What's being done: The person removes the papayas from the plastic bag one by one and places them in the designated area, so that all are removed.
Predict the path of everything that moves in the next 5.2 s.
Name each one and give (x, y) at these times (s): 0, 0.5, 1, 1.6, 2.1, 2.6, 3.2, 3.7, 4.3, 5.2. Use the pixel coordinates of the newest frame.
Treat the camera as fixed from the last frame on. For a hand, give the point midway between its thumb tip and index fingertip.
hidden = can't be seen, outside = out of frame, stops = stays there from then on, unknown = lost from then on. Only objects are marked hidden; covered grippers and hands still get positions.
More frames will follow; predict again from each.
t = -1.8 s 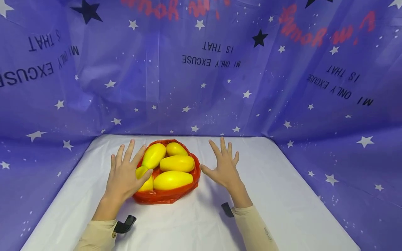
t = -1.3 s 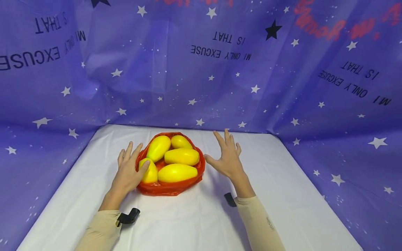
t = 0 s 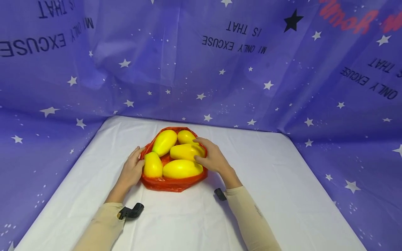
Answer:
yellow papaya: (187, 152) (185, 151) (187, 152) (190, 149) (193, 146) (197, 142) (204, 141) (208, 141) (213, 141) (221, 145)
right hand: (193, 149) (188, 151) (189, 151) (191, 148) (194, 145) (199, 141) (204, 139) (209, 139) (214, 139) (221, 143)

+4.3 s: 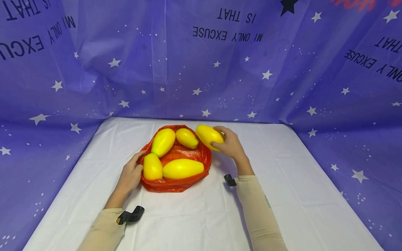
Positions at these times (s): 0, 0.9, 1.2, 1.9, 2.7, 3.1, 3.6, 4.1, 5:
yellow papaya: (210, 138) (219, 142) (221, 142) (224, 140) stops
long yellow papaya: (183, 169) (183, 169) (183, 169) (183, 169) (183, 169) (182, 169) (184, 161) (195, 149) (217, 136)
right hand: (211, 135) (220, 139) (222, 138) (209, 133) (182, 167) (182, 167) (185, 160) (197, 148) (218, 134)

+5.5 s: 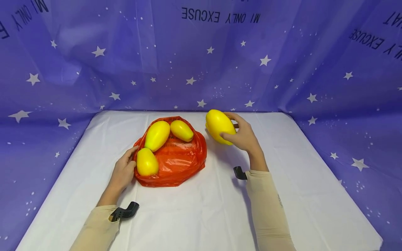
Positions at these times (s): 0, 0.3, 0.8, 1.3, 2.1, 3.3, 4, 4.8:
long yellow papaya: (220, 127) (229, 127) (239, 127) (241, 136) (240, 138) stops
right hand: (221, 124) (229, 124) (239, 124) (241, 130) (239, 128) (182, 124) (175, 131) (178, 135)

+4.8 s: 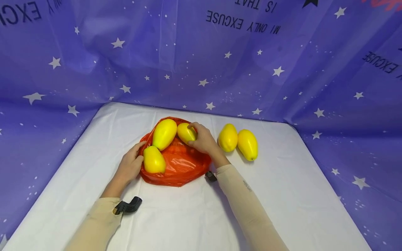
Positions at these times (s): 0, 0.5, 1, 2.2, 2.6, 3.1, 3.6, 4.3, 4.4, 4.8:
small yellow papaya: (187, 134) (193, 132) (208, 129) (251, 127) (265, 132) (266, 147) (265, 148) (266, 149) stops
right hand: (187, 134) (193, 134) (209, 131) (253, 128) (267, 133) (267, 146) (267, 142) (255, 133) (251, 131) (234, 127)

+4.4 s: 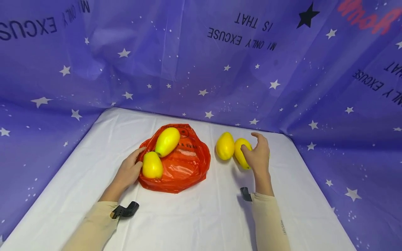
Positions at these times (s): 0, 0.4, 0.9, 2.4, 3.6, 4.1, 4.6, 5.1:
yellow papaya with green tip: (167, 142) (167, 142) (167, 142) (171, 147) (185, 148) (194, 151) (201, 157) (211, 160)
right hand: (247, 140) (231, 135) (202, 131) (166, 140) (182, 141) (192, 144) (200, 150) (210, 154)

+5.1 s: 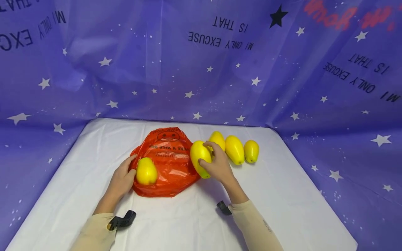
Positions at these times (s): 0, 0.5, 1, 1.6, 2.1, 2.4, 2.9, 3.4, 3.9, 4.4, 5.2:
yellow papaya with green tip: (202, 159) (211, 166) (215, 173) (222, 173) stops
stubby yellow papaya: (146, 171) (146, 171) (146, 171) (146, 171) (146, 171) (146, 171) (146, 171) (146, 170) (146, 170) (154, 168) (169, 166)
right hand: (201, 153) (211, 159) (214, 167) (220, 166) (212, 161) (190, 156) (157, 154) (143, 162) (141, 168) (148, 165) (166, 162)

